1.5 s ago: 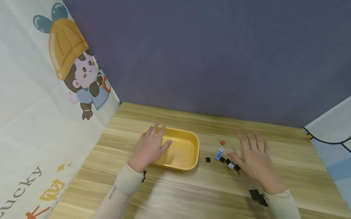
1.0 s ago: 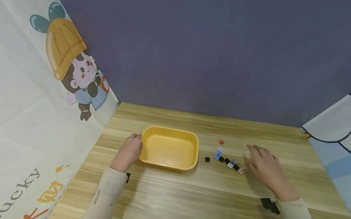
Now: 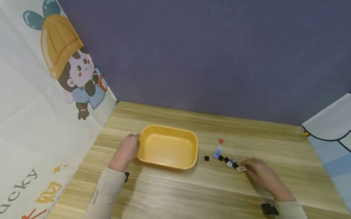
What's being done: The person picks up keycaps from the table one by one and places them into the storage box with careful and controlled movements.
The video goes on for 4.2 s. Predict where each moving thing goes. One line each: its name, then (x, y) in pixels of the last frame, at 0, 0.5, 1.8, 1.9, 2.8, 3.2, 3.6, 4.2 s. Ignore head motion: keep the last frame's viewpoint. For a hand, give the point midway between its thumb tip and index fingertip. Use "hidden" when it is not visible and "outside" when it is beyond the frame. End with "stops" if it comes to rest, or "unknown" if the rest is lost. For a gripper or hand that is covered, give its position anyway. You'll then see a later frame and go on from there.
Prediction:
pink rectangular keycap: (241, 168) (235, 160) (176, 152) stops
right hand: (246, 170) (240, 164) (198, 155) (201, 155) (223, 157) (222, 160) (221, 159) (221, 157)

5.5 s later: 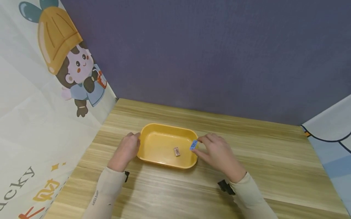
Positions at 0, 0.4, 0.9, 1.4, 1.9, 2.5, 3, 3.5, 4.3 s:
blue rectangular keycap: (194, 145) (184, 160) stops
small white patterned keycap: (220, 147) (220, 147) (220, 147) (220, 147) (220, 147) (220, 146) (215, 143) (196, 140) (185, 153)
right hand: (197, 147) (201, 145) (215, 144) (222, 146) (224, 151) (223, 150) (217, 146) (200, 143) (200, 143)

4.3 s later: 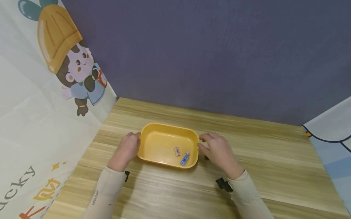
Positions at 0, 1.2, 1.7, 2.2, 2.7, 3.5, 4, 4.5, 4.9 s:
black square keycap: (207, 158) (207, 158) (207, 157) (209, 153) (202, 142) (192, 136) (190, 142) stops
right hand: (201, 143) (212, 159) (212, 160) (212, 156) (206, 144) (195, 139) (206, 136) (225, 134) (227, 143)

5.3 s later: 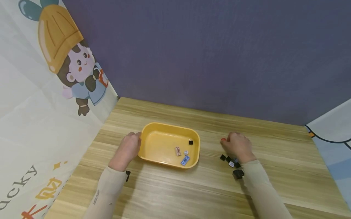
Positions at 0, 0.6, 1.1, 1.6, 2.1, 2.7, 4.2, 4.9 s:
red keycap: (223, 140) (223, 137) (211, 133) (196, 133) (192, 156) stops
black square keycap: (237, 165) (237, 165) (237, 165) (237, 165) (237, 165) (237, 165) (238, 164) (230, 156)
right hand: (227, 144) (226, 141) (214, 136) (199, 137) (201, 134) (231, 140) (242, 171) (235, 159)

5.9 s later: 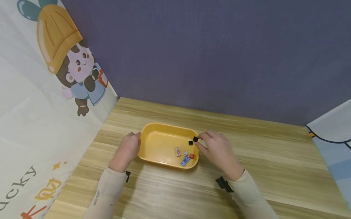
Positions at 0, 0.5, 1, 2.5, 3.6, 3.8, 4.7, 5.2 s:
black square keycap: (196, 139) (187, 149) stops
black square keycap: (223, 157) (223, 157) (223, 157) (224, 153) (166, 138) stops
right hand: (199, 142) (210, 142) (233, 149) (228, 157) (201, 140) (209, 140) (240, 161) (239, 163)

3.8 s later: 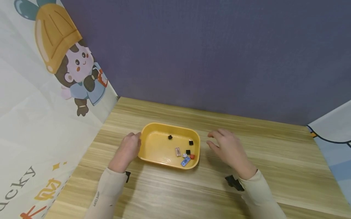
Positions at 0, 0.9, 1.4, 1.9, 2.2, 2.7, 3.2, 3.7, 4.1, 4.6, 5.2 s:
small grey-blue keycap: hidden (235, 161) (236, 160) (230, 152) (210, 144) (187, 147) stops
white square patterned keycap: (232, 165) (232, 165) (232, 165) (232, 165) (232, 165) (232, 165) (232, 165) (232, 165) (233, 165) (233, 165) (216, 148)
right hand: (210, 141) (241, 161) (240, 163) (231, 155) (212, 146) (200, 141) (223, 146) (238, 162) (237, 170) (237, 169) (220, 153)

